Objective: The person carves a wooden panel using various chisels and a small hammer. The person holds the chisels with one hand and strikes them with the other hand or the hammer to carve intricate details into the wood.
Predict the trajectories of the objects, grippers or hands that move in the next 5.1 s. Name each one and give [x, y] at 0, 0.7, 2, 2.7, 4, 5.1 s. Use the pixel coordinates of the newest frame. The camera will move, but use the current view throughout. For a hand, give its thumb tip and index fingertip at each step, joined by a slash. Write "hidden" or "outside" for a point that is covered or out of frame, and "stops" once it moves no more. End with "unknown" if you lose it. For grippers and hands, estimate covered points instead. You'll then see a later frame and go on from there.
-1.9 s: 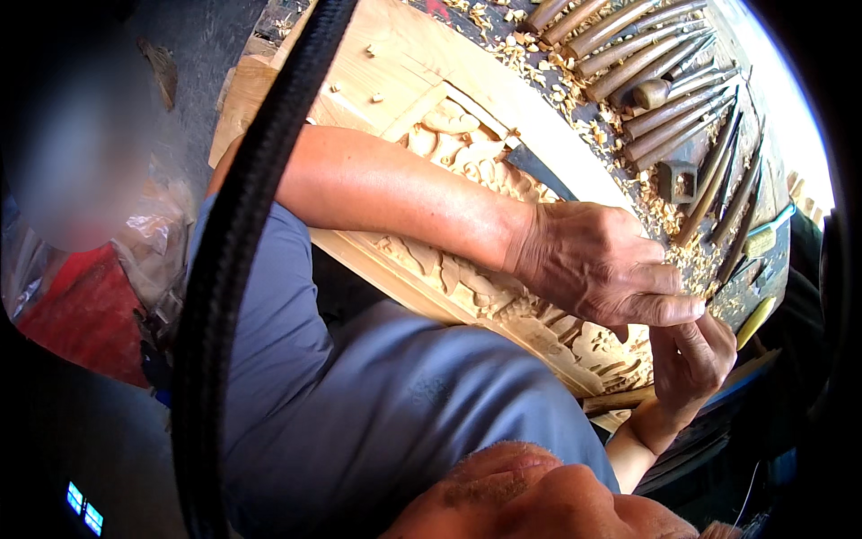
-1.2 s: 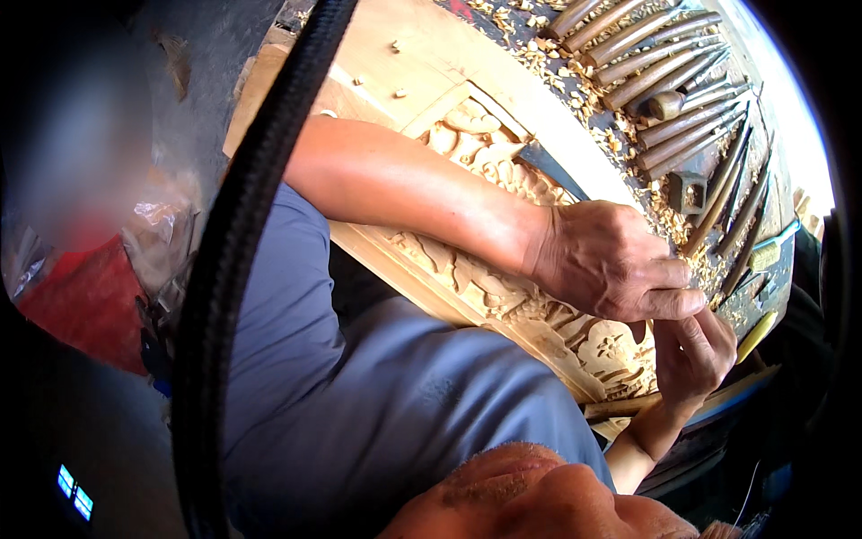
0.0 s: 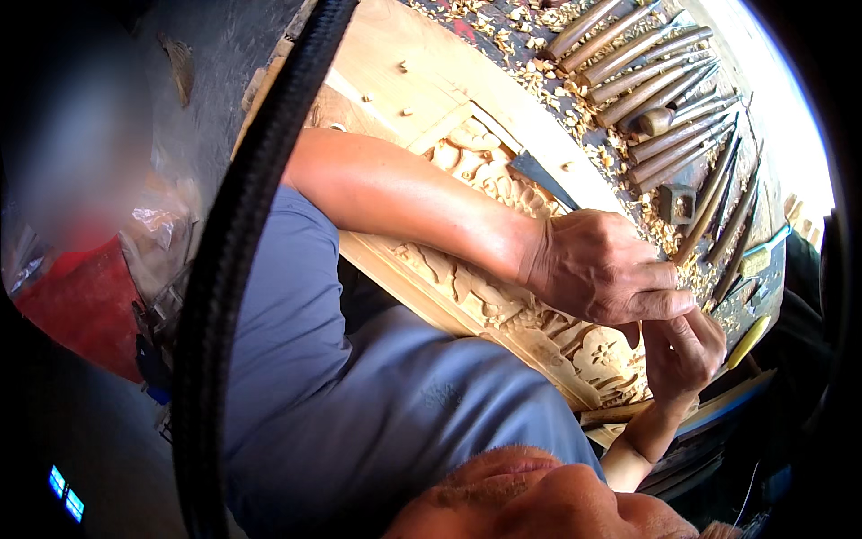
wide flat chisel with dark wooden handle: [560, 194] [551, 190] [573, 198] [695, 300] [632, 275] [713, 328]
left hand: [648, 313]/[689, 297] [639, 310]/[687, 299] [647, 332]/[687, 335] [576, 355]/[640, 332] outside/[524, 531] [519, 406]/[561, 370]
right hand: [637, 309]/[650, 295] [632, 311]/[643, 295] [642, 296]/[647, 287] [650, 346]/[639, 327] [623, 303]/[619, 281] [699, 351]/[715, 342]

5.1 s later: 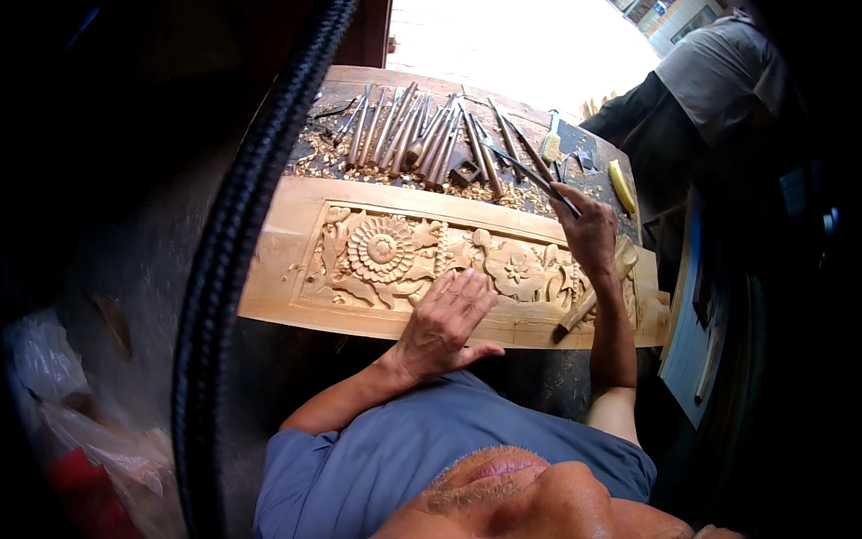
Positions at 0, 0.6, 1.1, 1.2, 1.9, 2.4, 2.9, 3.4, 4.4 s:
wide flat chisel with dark wooden handle: [539, 182] [512, 177] [535, 169] [501, 206] [369, 216] [371, 213] [361, 212] [359, 211] [352, 209]
left hand: [502, 351]/[492, 296] [405, 316]/[366, 253] [278, 270]/[252, 251] [334, 279]/[313, 250] [441, 276]/[412, 249] [443, 266]/[414, 243] [444, 251]/[410, 240] [444, 243]/[410, 236] [441, 239]/[403, 236]
right hand: [550, 199]/[552, 186] [543, 182]/[541, 172] [560, 215]/[562, 194] [528, 249]/[531, 224] [453, 284]/[448, 261] [454, 272]/[449, 252] [445, 264]/[441, 248] stops

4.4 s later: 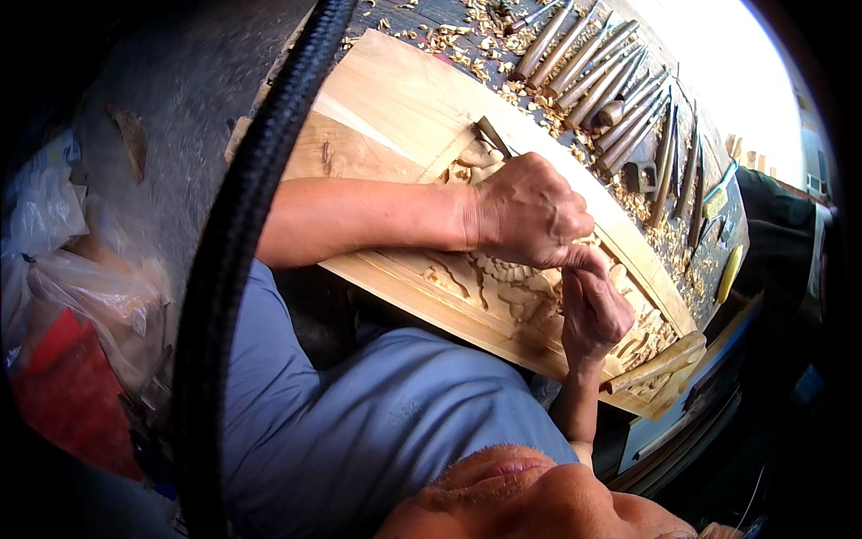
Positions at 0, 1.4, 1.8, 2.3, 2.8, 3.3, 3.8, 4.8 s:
wide flat chisel with dark wooden handle: [500, 143] [617, 312] [546, 184] [538, 179] [543, 183] [526, 175] [539, 182] [699, 244]
left hand: [596, 283]/[550, 230] [601, 289]/[604, 279] [593, 308]/[585, 267] [590, 295]/[587, 262] [587, 309]/[587, 268] [587, 315]/[583, 264] [587, 320]/[580, 266] [549, 350]/[553, 321]
right hand: [565, 272]/[575, 261] [622, 355]/[633, 318] [597, 318]/[606, 298] [592, 307]/[606, 289] [592, 304]/[604, 286] [588, 297]/[599, 279] [586, 300]/[599, 283] [665, 289]/[668, 278]

